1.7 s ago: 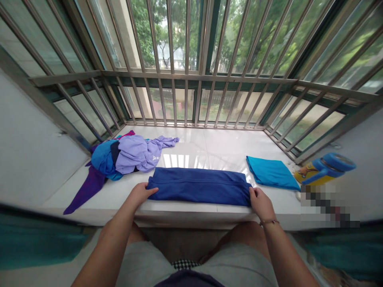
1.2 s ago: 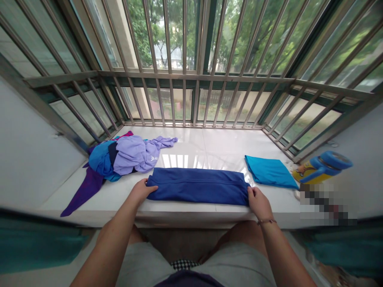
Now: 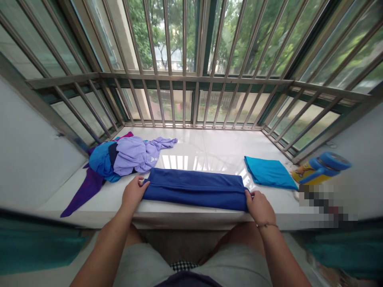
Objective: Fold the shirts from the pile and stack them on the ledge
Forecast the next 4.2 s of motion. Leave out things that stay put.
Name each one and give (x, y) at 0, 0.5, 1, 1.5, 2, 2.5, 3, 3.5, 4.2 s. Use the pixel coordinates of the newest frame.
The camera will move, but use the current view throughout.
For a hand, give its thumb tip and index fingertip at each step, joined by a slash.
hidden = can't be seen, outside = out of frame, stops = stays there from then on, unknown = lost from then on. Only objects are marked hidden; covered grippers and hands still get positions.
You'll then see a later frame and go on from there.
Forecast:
royal blue shirt: (196, 189) (211, 190) (197, 189) (192, 190) (184, 191) (188, 191) (195, 189) (189, 197) (273, 164)
left hand: (148, 181)/(144, 180) (145, 178)/(143, 181) (166, 178)/(165, 185) (168, 183)/(164, 186) (165, 187)/(166, 186) (181, 185)/(180, 175) (168, 191)/(169, 179) (159, 183)/(161, 178) (157, 183)/(160, 179)
right hand: (246, 190)/(249, 197) (258, 190)/(261, 195) (212, 170)/(211, 166) (161, 200)/(158, 196) (195, 178)/(197, 168) (196, 179)/(198, 171) (175, 196)/(177, 179) (165, 210)/(165, 210) (284, 136)/(284, 136)

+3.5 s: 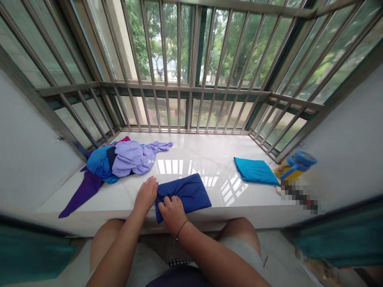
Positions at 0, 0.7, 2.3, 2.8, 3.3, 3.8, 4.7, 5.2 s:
royal blue shirt: (184, 195) (256, 162) (232, 169) (245, 174) (246, 172) (252, 171) (259, 170) (259, 170)
folded turquoise shirt: (256, 171) (256, 171) (227, 175) (230, 165) (239, 168) stops
right hand: (162, 207)/(162, 208) (263, 138)/(263, 138) (233, 165)/(235, 161) (237, 166)/(244, 170) (243, 162)/(247, 166) (224, 171)/(227, 164) (243, 187)/(239, 183) (227, 187)/(225, 183)

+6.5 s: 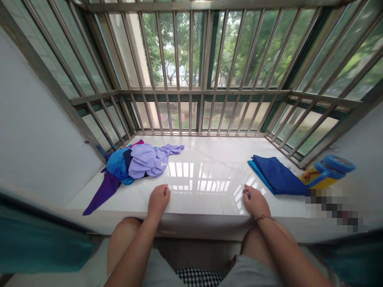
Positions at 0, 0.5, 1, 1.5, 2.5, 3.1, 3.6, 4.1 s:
lavender printed T-shirt: (148, 160) (148, 160) (148, 160) (149, 162) (174, 180) (184, 191) (184, 194) (203, 197)
dark navy shirt: (127, 159) (127, 159) (127, 159) (127, 159) (127, 159) (127, 159) (127, 159) (126, 170)
bright azure shirt: (117, 165) (117, 165) (117, 165) (117, 165) (117, 165) (117, 165) (117, 165) (112, 159)
left hand: (167, 189)/(169, 187) (167, 188)/(169, 188) (167, 188)/(167, 185) (164, 180)/(166, 180) (188, 208)/(190, 209) (182, 180)/(177, 173) (167, 180)/(169, 179) (138, 179)/(136, 180)
right hand: (245, 194)/(243, 192) (246, 193)/(243, 193) (246, 192)/(242, 191) (247, 192)/(243, 194) (247, 194)/(244, 193) (229, 196)/(225, 192) (208, 201)/(206, 195) (239, 205)/(238, 206)

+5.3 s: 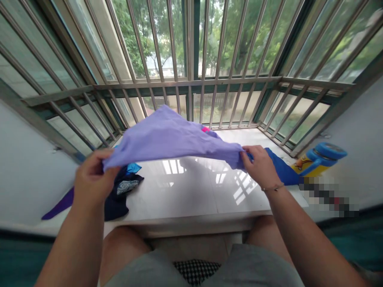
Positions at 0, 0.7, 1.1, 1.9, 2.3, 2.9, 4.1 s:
lavender printed T-shirt: (174, 139) (204, 190) (201, 197) (194, 208) (192, 222) (192, 193) (195, 187)
left hand: (121, 158)/(114, 155) (194, 200)/(197, 194) (185, 200)/(183, 194) (165, 195)/(161, 198) (125, 211)/(125, 216) (131, 145)/(122, 149) (175, 203)/(174, 194)
right hand: (243, 152)/(241, 148) (216, 229)/(211, 229) (229, 198)/(226, 196) (228, 198)/(228, 197) (261, 217)/(263, 218) (260, 150)/(263, 149) (210, 205)/(207, 194)

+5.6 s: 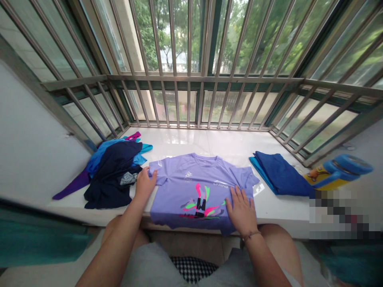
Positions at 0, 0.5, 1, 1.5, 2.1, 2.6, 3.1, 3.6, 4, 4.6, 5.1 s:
lavender printed T-shirt: (199, 191) (198, 191) (197, 190) (189, 192) (192, 191) (191, 189) (191, 190) (191, 190) (191, 190) (191, 190) (194, 188)
dark navy shirt: (113, 174) (92, 172) stops
bright azure shirt: (98, 157) (84, 158) stops
left hand: (153, 171)/(149, 167) (124, 167)/(116, 170) (176, 177)/(177, 169) (166, 181)/(164, 173) (191, 167)/(191, 160) (191, 167)/(191, 160) (192, 167)/(191, 159) (191, 167)/(191, 160) (191, 167)/(191, 160) (191, 165)/(191, 161) (205, 154)/(204, 156)

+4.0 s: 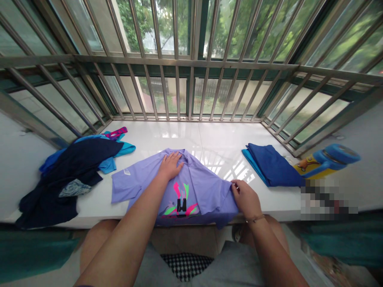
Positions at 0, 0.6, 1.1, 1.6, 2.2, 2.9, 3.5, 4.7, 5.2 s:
left hand: (182, 163)/(182, 155) (183, 160)/(182, 156) (197, 148)/(196, 151) (200, 169)/(194, 172) (195, 166)/(194, 169) (198, 172)/(198, 165) (193, 181)/(200, 172) (204, 176)/(208, 176) (208, 171)/(214, 168)
right hand: (232, 184)/(230, 184) (213, 211)/(213, 200) (218, 206)/(214, 204) (214, 211)/(213, 201) (219, 209)/(212, 205) (218, 211)/(215, 205) (213, 218)/(214, 212) (231, 203)/(223, 194) (239, 199)/(233, 194)

